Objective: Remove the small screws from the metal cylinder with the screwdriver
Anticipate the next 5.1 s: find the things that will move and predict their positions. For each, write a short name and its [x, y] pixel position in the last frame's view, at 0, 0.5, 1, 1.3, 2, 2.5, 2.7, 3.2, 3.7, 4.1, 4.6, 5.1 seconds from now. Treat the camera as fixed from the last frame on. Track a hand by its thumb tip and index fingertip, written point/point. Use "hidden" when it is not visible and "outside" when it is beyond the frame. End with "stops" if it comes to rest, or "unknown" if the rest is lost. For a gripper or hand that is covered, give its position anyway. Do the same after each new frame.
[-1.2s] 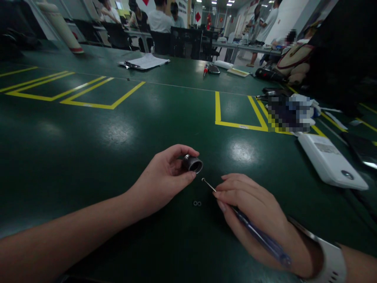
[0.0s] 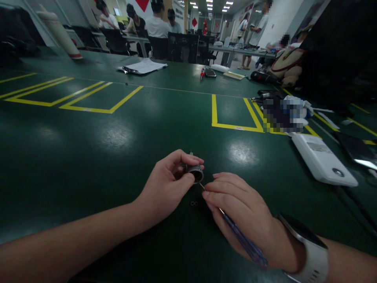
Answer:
purple-handled screwdriver: [234, 227] [248, 211] [249, 204] [245, 207] [255, 232] [243, 227] [240, 227] [236, 229] [243, 198] [249, 223] [253, 230] [238, 224]
hollow metal cylinder: [194, 172] [192, 166] [192, 164] [194, 162] [198, 166] [199, 169] [197, 171] [194, 172] [193, 155] [193, 158] [198, 165] [198, 171]
small ring-shaped metal fastener: [196, 204] [196, 204] [196, 204] [196, 204] [196, 204] [196, 204] [196, 204] [196, 204] [196, 204] [206, 204] hidden hidden
left hand: [198, 174]/[197, 168] [199, 172]/[197, 158] [200, 168]/[200, 151] [202, 176]/[200, 148] [203, 177]/[203, 156] [203, 182]/[205, 161] [203, 179]/[204, 162] [202, 174]/[202, 163] [199, 167]/[194, 146] [198, 166]/[196, 146] [202, 174]/[203, 156] [202, 176]/[204, 163]
right hand: [213, 218]/[199, 202] [221, 198]/[210, 196] [219, 199]/[214, 205] [218, 204]/[215, 214] [230, 211]/[217, 215] [222, 204]/[208, 200] [218, 203]/[205, 202] [217, 205]/[202, 203] [221, 198]/[220, 208] [224, 211]/[220, 222] [231, 206]/[214, 204] [220, 202]/[206, 198]

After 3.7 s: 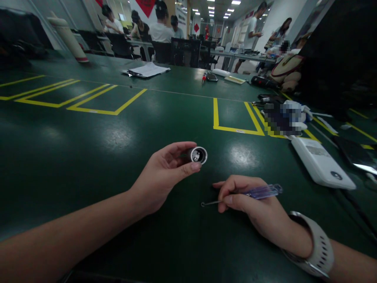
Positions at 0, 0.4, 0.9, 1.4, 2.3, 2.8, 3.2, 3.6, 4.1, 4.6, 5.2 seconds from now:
purple-handled screwdriver: [244, 196] [250, 219] [254, 224] [240, 219] [249, 187] [228, 145] [222, 153] [214, 165] [223, 152] [224, 150] [219, 158]
hollow metal cylinder: [197, 156] [198, 158] [202, 164] [202, 171] [193, 156] [188, 136] [188, 142] [190, 149] [189, 146] [190, 149] [191, 150]
left hand: [203, 166]/[198, 147] [202, 165]/[200, 146] [206, 173]/[206, 156] [206, 176]/[207, 163] [195, 168]/[200, 148] [198, 140]/[189, 133] [198, 146]/[191, 146] [191, 149]/[192, 152] [193, 147]/[193, 149] [193, 150]/[194, 153] [192, 149]/[193, 153]
right hand: [223, 197]/[223, 206] [226, 209]/[222, 219] [233, 202]/[218, 200] [222, 200]/[209, 195] [224, 178]/[216, 177] [213, 144]/[211, 141] [212, 152]/[201, 149] [207, 165]/[193, 158] [214, 149]/[202, 147] [214, 148]/[206, 147] [211, 158]/[200, 155]

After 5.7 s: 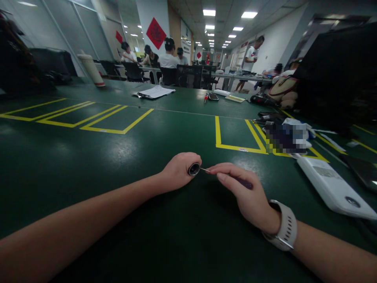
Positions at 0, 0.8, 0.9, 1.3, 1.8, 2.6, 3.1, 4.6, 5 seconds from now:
purple-handled screwdriver: [227, 177] [224, 175] [222, 180] [223, 173] [218, 176] [220, 172] [222, 169] [222, 172] [222, 175]
left hand: [197, 169]/[197, 172] [197, 167]/[196, 169] [195, 166]/[195, 168] [195, 166]/[195, 169] [192, 162]/[193, 166] [192, 163]/[193, 166] [194, 166]/[194, 169] stops
right hand: [217, 176]/[208, 174] [215, 174]/[206, 171] [213, 180]/[203, 174] [215, 172]/[207, 168] [210, 178]/[202, 169] [212, 173]/[203, 167] [214, 170]/[206, 166] [213, 172]/[205, 168] [212, 176]/[203, 169]

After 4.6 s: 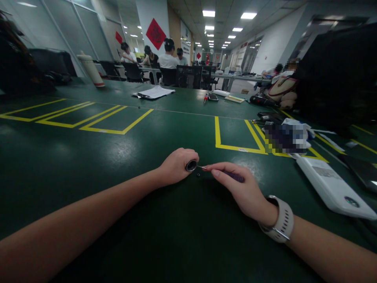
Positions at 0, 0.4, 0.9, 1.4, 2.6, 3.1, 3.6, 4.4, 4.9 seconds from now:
right hand: [213, 172]/[204, 168] [212, 176]/[202, 169] [215, 169]/[208, 168] [213, 169]/[207, 168] [212, 177]/[202, 171] [215, 165]/[209, 166] [214, 168]/[207, 166] [217, 167]/[213, 170] [221, 169]/[216, 173]

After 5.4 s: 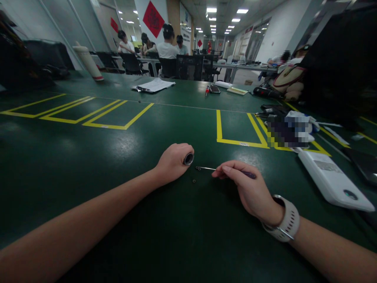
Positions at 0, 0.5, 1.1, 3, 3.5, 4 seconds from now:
purple-handled screwdriver: [228, 171] [226, 170] [215, 168] hidden hidden hidden
hollow metal cylinder: [188, 159] [188, 159] [188, 173] hidden [234, 121] [234, 121]
left hand: [190, 158]/[190, 160] [191, 158]/[190, 160] [196, 180]/[195, 172] [176, 153]/[176, 155] stops
right hand: [223, 167]/[216, 171] [221, 166]/[215, 170] [204, 173]/[199, 164] unknown

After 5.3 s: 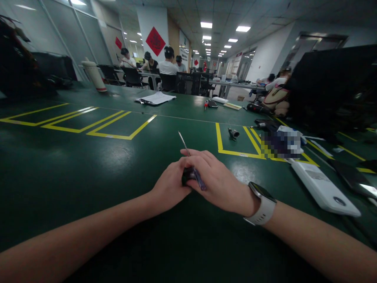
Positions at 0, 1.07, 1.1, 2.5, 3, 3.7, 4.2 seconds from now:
purple-handled screwdriver: [193, 165] [219, 202] [219, 202] [220, 181] [221, 181] [223, 184] [224, 184]
left hand: [190, 182]/[196, 168] [196, 185]/[192, 186] [196, 185]/[192, 186] [196, 181]/[194, 184] stops
right hand: [192, 181]/[181, 170] [205, 200]/[205, 206] [205, 201]/[206, 207] [214, 172]/[211, 181] [215, 172]/[211, 183] [213, 177]/[208, 188] [215, 175]/[210, 185]

